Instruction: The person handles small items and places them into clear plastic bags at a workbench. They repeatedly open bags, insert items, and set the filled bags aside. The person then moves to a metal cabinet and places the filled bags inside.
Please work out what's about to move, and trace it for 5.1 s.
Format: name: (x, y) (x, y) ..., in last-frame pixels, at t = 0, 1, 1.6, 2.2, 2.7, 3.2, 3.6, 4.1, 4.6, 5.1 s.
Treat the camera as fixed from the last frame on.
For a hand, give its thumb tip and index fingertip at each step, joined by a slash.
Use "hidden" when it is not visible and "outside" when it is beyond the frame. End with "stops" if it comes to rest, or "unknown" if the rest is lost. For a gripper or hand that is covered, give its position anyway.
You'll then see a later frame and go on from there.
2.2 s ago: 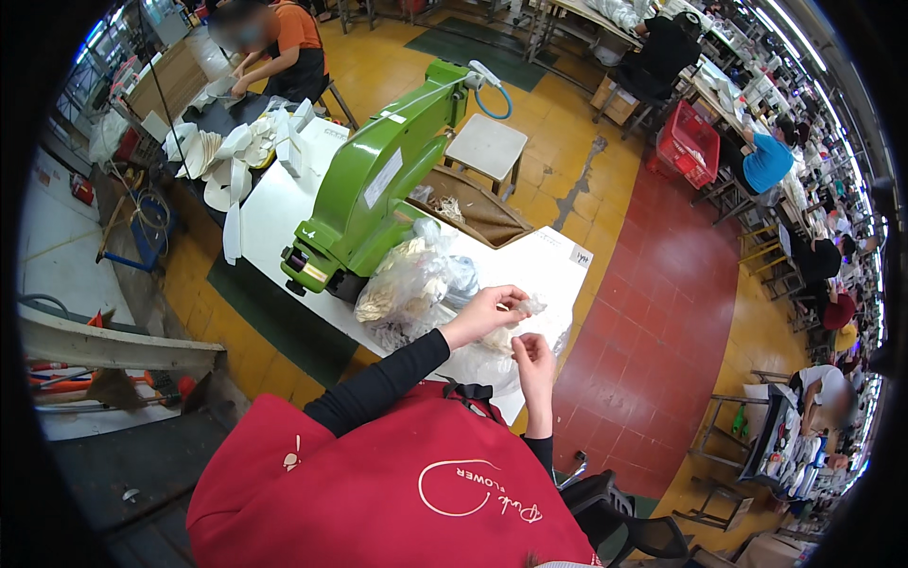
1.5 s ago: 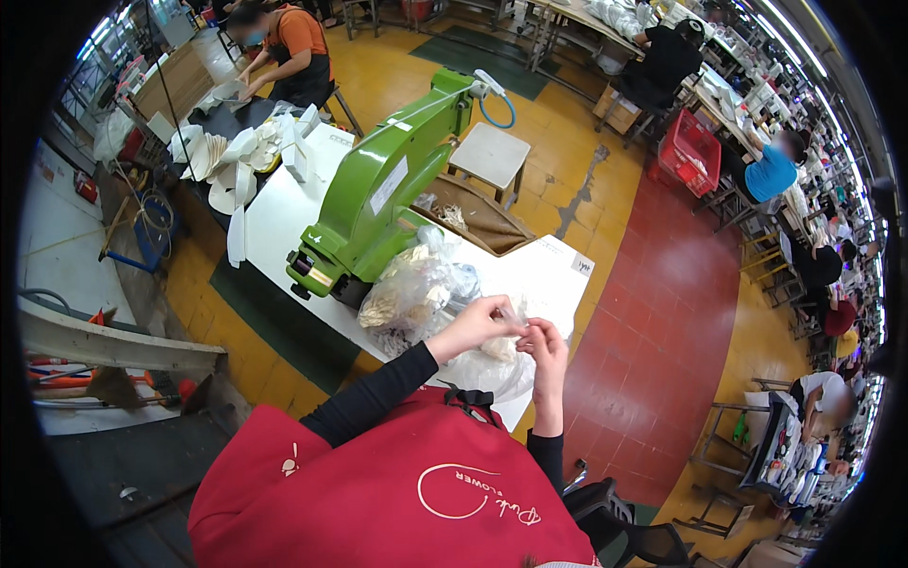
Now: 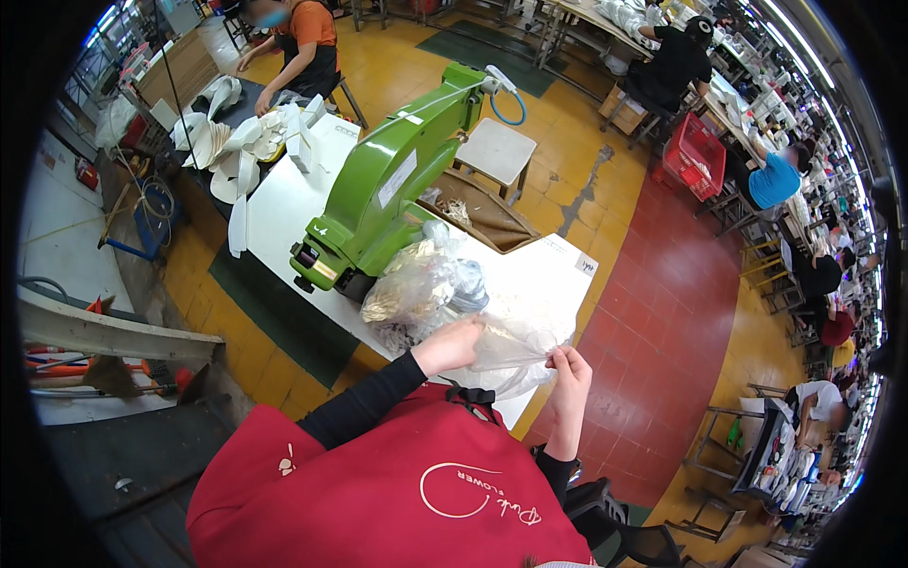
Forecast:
small clear bag of cream pieces: (508, 345) (489, 350) (495, 346) (506, 335) stops
tiny clear zip bag: hidden hidden hidden (466, 347) (490, 355) (494, 362) (493, 366) (491, 368) (492, 365) (492, 373)
small cream strip: hidden hidden hidden (541, 333) (531, 352) (512, 357) hidden hidden hidden hidden
left hand: (467, 350)/(484, 329) (443, 356)/(452, 330) (453, 343)/(452, 339) (473, 313)/(461, 314) (508, 372)/(509, 337) (509, 399)/(535, 322) (503, 382)/(531, 334) (499, 382)/(533, 336) (495, 382)/(534, 333) (502, 387)/(536, 342)
right hand: (557, 351)/(550, 355) (491, 334)/(491, 324) (514, 332)/(511, 328) (548, 335)/(541, 324) (533, 360)/(532, 345) (521, 365)/(521, 350) (516, 380)/(515, 364) (506, 390)/(504, 377) (510, 394)/(504, 379) (500, 403)/(503, 390)

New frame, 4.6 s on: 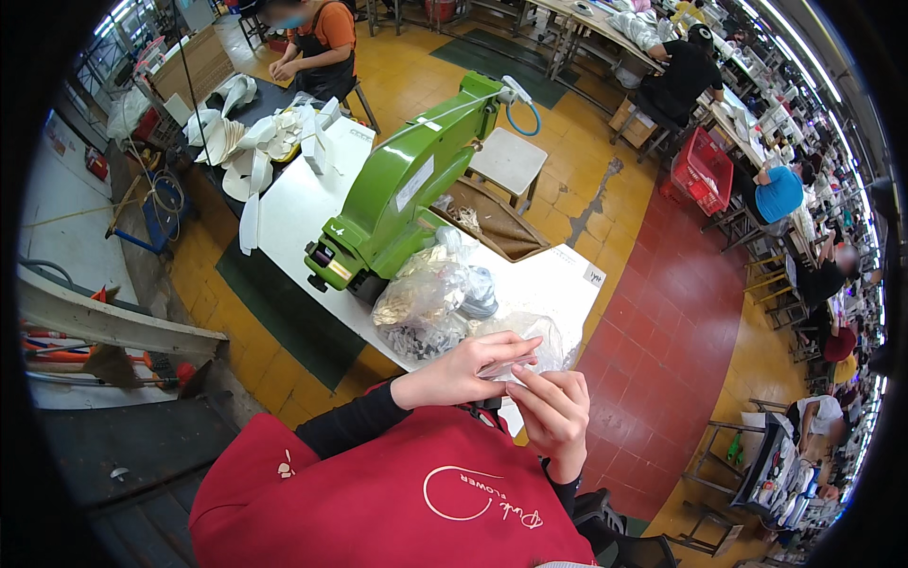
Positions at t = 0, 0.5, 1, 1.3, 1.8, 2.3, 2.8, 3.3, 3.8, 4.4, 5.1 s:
small clear bag of cream pieces: (528, 332) (528, 332) (528, 332) (528, 332) (528, 332) (528, 332) (528, 332) (528, 332) (528, 332) (521, 358) (526, 340)
tiny clear zip bag: (504, 369) (504, 377) (504, 386) (503, 387) (503, 376) (528, 370) (535, 376) (526, 380) (454, 366) hidden hidden
left hand: (506, 386)/(546, 338) (512, 392)/(548, 348) (514, 407)/(542, 369) (517, 407)/(542, 373) (519, 399)/(543, 347) (532, 374)/(534, 368) (533, 376)/(539, 370) (515, 379)/(523, 376) (452, 362)/(453, 359) (508, 360)/(511, 310) (485, 313)/(497, 304)
right hand: (520, 399)/(516, 383) (510, 406)/(514, 394) (516, 399)/(513, 384) (519, 400)/(516, 385) (525, 387)/(529, 373) (537, 372)/(549, 368) (541, 377)/(554, 377) (528, 384)/(536, 382) (519, 397)/(528, 375) (543, 390)/(550, 370) (536, 354)/(546, 348)

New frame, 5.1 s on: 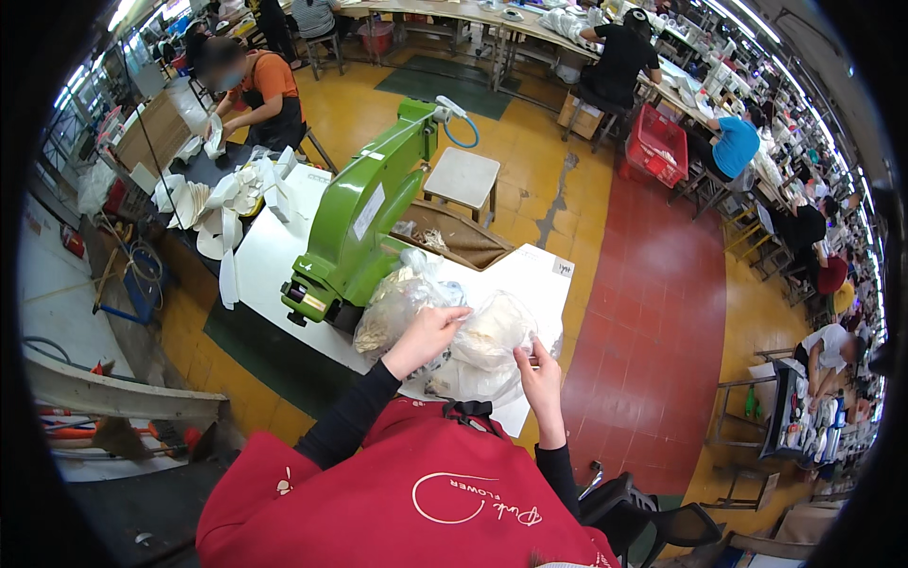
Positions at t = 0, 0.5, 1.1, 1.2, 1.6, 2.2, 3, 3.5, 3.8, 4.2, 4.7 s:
small clear bag of cream pieces: (492, 332) (481, 355) (485, 367) (481, 365) (487, 363) (478, 368) (477, 349) (476, 354) (472, 361) stops
left hand: (458, 321)/(468, 310) (456, 317)/(463, 317) (496, 347)/(507, 351) (487, 335)/(498, 345) (499, 345)/(506, 343) (494, 338)/(499, 348) (479, 316)/(485, 328) (494, 342)/(500, 347) (479, 339)/(479, 333) (482, 344)/(483, 351) (471, 341)/(477, 347)
right hand: (516, 351)/(526, 343) (551, 343)/(549, 340) (494, 354)/(513, 325) (482, 356)/(485, 342) (506, 344)/(503, 341) (491, 360)/(504, 358) (471, 368)/(478, 374) (497, 342)/(489, 342) (486, 350)/(489, 343) (490, 350)/(497, 344) (476, 362)/(481, 363)

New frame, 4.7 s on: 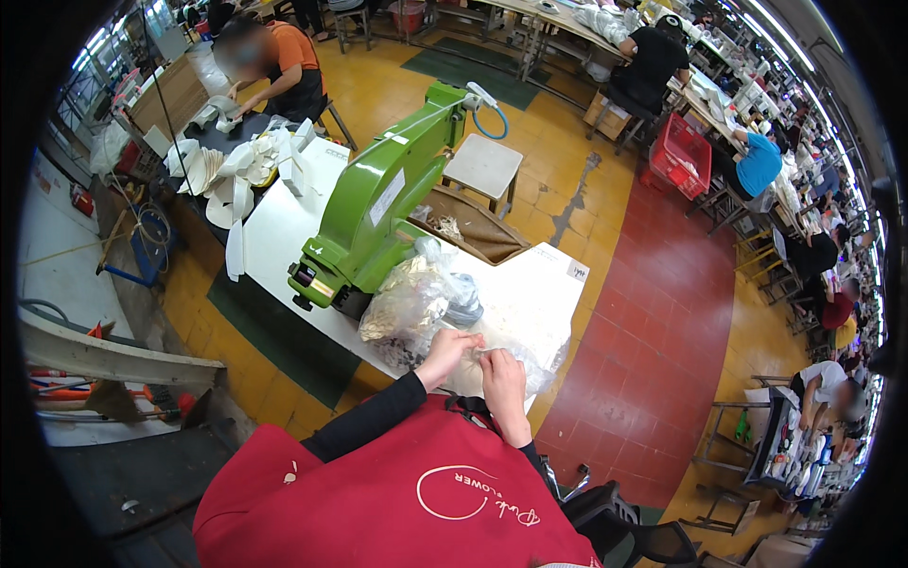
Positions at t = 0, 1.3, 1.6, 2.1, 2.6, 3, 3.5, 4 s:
small clear bag of cream pieces: (480, 369) (514, 379) (513, 377) (512, 379) (510, 377) (510, 377) (520, 368) (522, 357)
left hand: (479, 338)/(484, 344) (498, 392)/(508, 352) (495, 388)/(501, 358) (492, 388)/(498, 366) (491, 384)/(495, 370) (492, 382)/(494, 375) (494, 371)/(512, 314) (515, 340)/(515, 334)
right hand: (482, 360)/(487, 362) (530, 390)/(554, 347) (529, 389)/(553, 343) (525, 391)/(547, 347) (525, 389)/(543, 352) (522, 387)/(542, 353) (527, 375)/(554, 344) (536, 383)/(579, 341)

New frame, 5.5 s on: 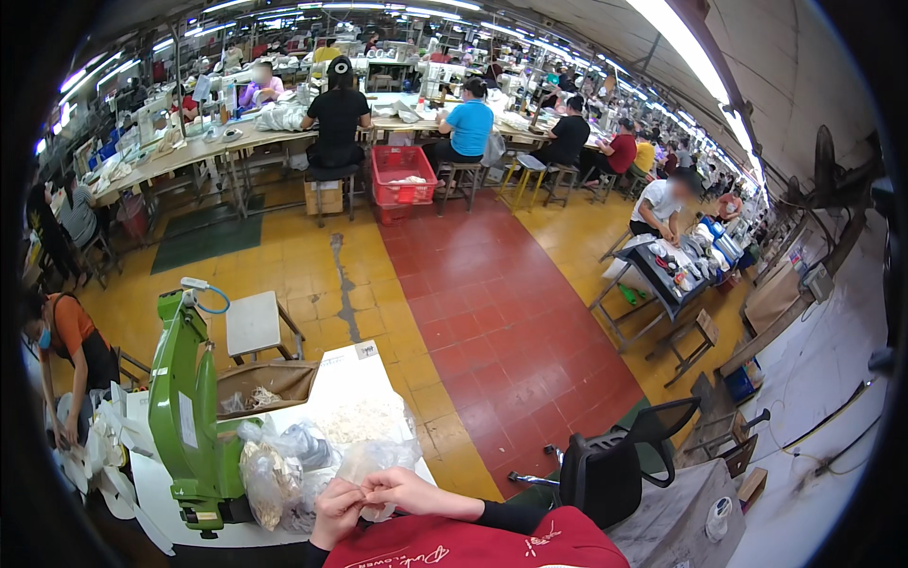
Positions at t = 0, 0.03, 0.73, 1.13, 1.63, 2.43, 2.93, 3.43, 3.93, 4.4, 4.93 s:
small clear bag of cream pieces: (375, 480) (374, 482) (328, 492) (318, 462) (337, 461) (357, 463) (350, 495) (363, 519) (386, 487) (385, 498) (392, 505)
left hand: (365, 500)/(365, 497) (366, 503)/(366, 499) (321, 491)/(322, 492) (334, 459)/(331, 453) (343, 454)/(305, 410) (349, 454)/(343, 432) (379, 499)/(373, 464) (378, 514)/(381, 488) (401, 506)/(399, 505) (421, 521)/(417, 517) (407, 503)/(412, 494)
right hand: (363, 496)/(363, 501) (365, 497)/(365, 503) (606, 383)/(609, 390) (360, 500)/(350, 399) (343, 480)/(363, 396) (352, 469)/(354, 435) (353, 503)/(344, 467) (363, 528)/(349, 496) (370, 499)/(372, 464) (375, 493)/(358, 468) (379, 495)/(370, 481)

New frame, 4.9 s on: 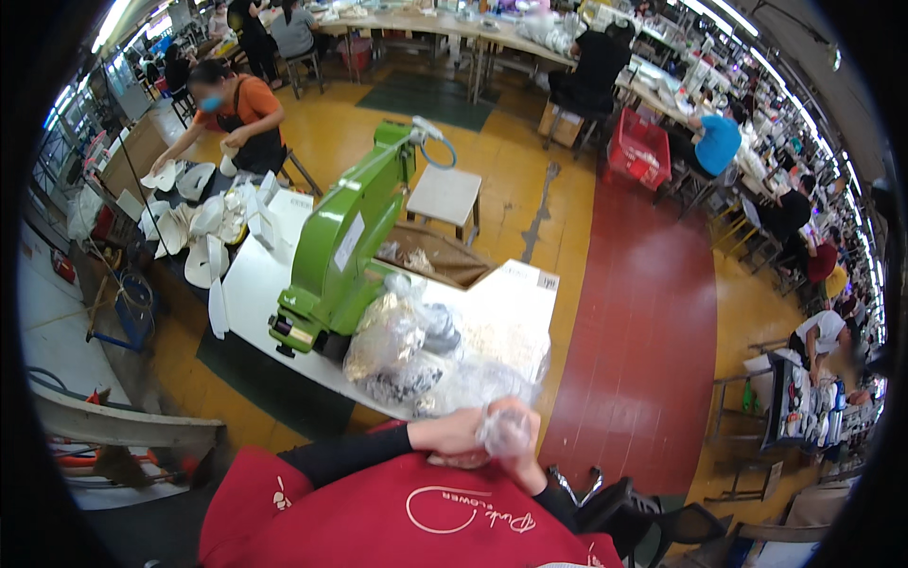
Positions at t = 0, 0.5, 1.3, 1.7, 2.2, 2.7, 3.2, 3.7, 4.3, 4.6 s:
small clear bag of cream pieces: (491, 437) (475, 438) (565, 429) (534, 406) (510, 351) (510, 351) hidden hidden hidden hidden
large clear plastic bag: (482, 386) (482, 386) (490, 392) (508, 388) (522, 353) (526, 352) (515, 376) stops
left hand: (498, 442)/(505, 436) (495, 459)/(505, 450) (465, 396)/(465, 390) (476, 380)/(490, 363) (477, 330)/(501, 300) (488, 339)/(501, 309) (434, 370)/(442, 355) (447, 419)/(450, 389) (451, 412)/(440, 392) (437, 407)/(425, 389)
right hand: (493, 424)/(492, 405) (456, 442)/(472, 422) (631, 408)/(607, 423) (604, 397)/(578, 400) (523, 369)/(523, 351) (447, 369)/(444, 358) (472, 383)/(472, 375) (485, 404)/(490, 397) (532, 418)/(532, 416) (608, 408)/(613, 400)

